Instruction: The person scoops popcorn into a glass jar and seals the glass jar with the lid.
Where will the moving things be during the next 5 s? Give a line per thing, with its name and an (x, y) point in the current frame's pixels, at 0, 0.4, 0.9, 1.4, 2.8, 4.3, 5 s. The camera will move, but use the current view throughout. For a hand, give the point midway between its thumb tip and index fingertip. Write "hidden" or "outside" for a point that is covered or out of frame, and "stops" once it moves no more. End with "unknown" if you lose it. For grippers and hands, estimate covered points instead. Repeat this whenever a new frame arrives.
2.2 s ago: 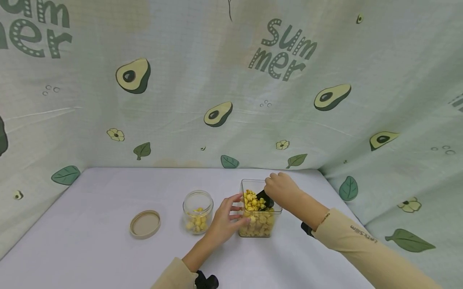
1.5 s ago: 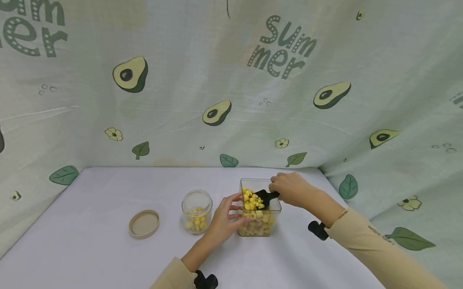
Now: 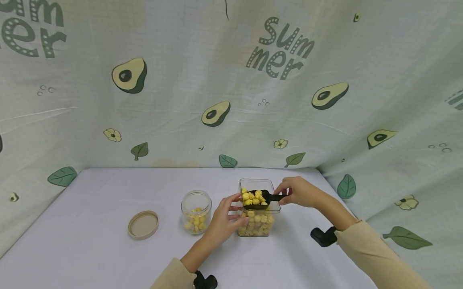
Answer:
black plastic scoop: (263, 198) (266, 197) (273, 192) (275, 192) (272, 191) (237, 189) (223, 194)
left hand: (247, 208) (247, 208) (247, 208) (240, 207) (187, 210) stops
right hand: (279, 202) (283, 202) (290, 198) (293, 198) (292, 199) (255, 195) (239, 198)

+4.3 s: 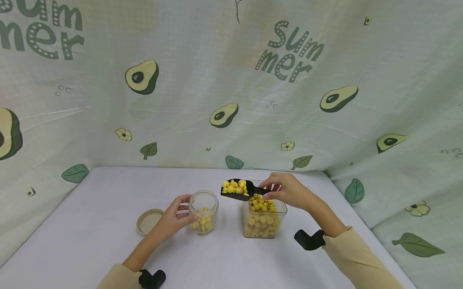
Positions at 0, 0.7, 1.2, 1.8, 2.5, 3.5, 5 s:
black plastic scoop: (245, 189) (230, 194) (229, 194) (227, 192) (225, 191) (224, 191) (239, 182)
right hand: (262, 196) (246, 198) (243, 197) (242, 194) (240, 191) (240, 194) (256, 190)

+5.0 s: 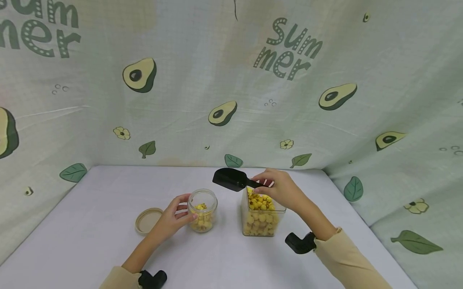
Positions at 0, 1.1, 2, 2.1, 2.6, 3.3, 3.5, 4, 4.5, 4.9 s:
black plastic scoop: (237, 181) (267, 185) (278, 190) (278, 190) (279, 190) (273, 190) (272, 190) (270, 196) (272, 205) (269, 204)
left hand: (193, 208) (223, 210) (252, 205) stops
right hand: (254, 189) (286, 194) (296, 200) (297, 200) (299, 198) (293, 186) (290, 183) (275, 183) (268, 188) (267, 192)

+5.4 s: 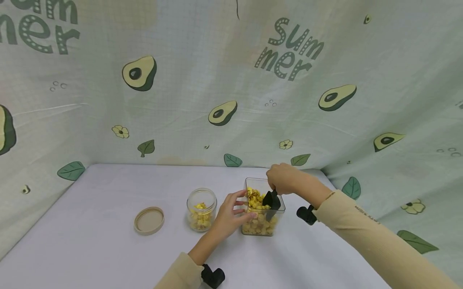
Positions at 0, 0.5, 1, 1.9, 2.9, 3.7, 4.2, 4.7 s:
left hand: (252, 204) (252, 204) (253, 204) (253, 205) (252, 205) (252, 205) (249, 204) (217, 199)
right hand: (281, 194) (281, 205) (274, 206) (281, 203) (288, 206) (291, 206) (293, 202) (294, 201)

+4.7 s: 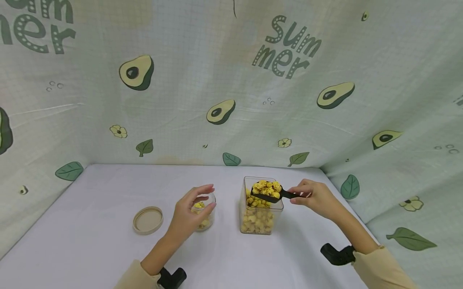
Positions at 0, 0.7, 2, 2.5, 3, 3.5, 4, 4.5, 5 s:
black plastic scoop: (274, 193) (275, 193) (273, 191) (261, 188) (244, 187) (231, 189) (226, 193) stops
left hand: (215, 198) (183, 200) (190, 205) stops
right hand: (292, 199) (293, 199) (292, 198) (280, 194) (263, 194) (249, 196) (242, 198) (240, 195) (239, 192)

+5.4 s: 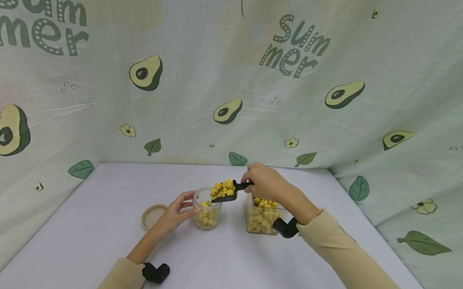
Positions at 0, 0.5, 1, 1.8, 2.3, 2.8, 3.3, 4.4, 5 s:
black plastic scoop: (230, 190) (228, 190) (226, 189) (226, 190) (230, 186) (243, 182) (257, 184) (281, 182) (283, 184)
left hand: (197, 204) (198, 204) (198, 203) (198, 204) (198, 204) (198, 204) (198, 204) (250, 198) (261, 201)
right hand: (245, 192) (241, 190) (239, 190) (240, 191) (245, 188) (260, 186) (276, 191) (301, 190) (302, 189)

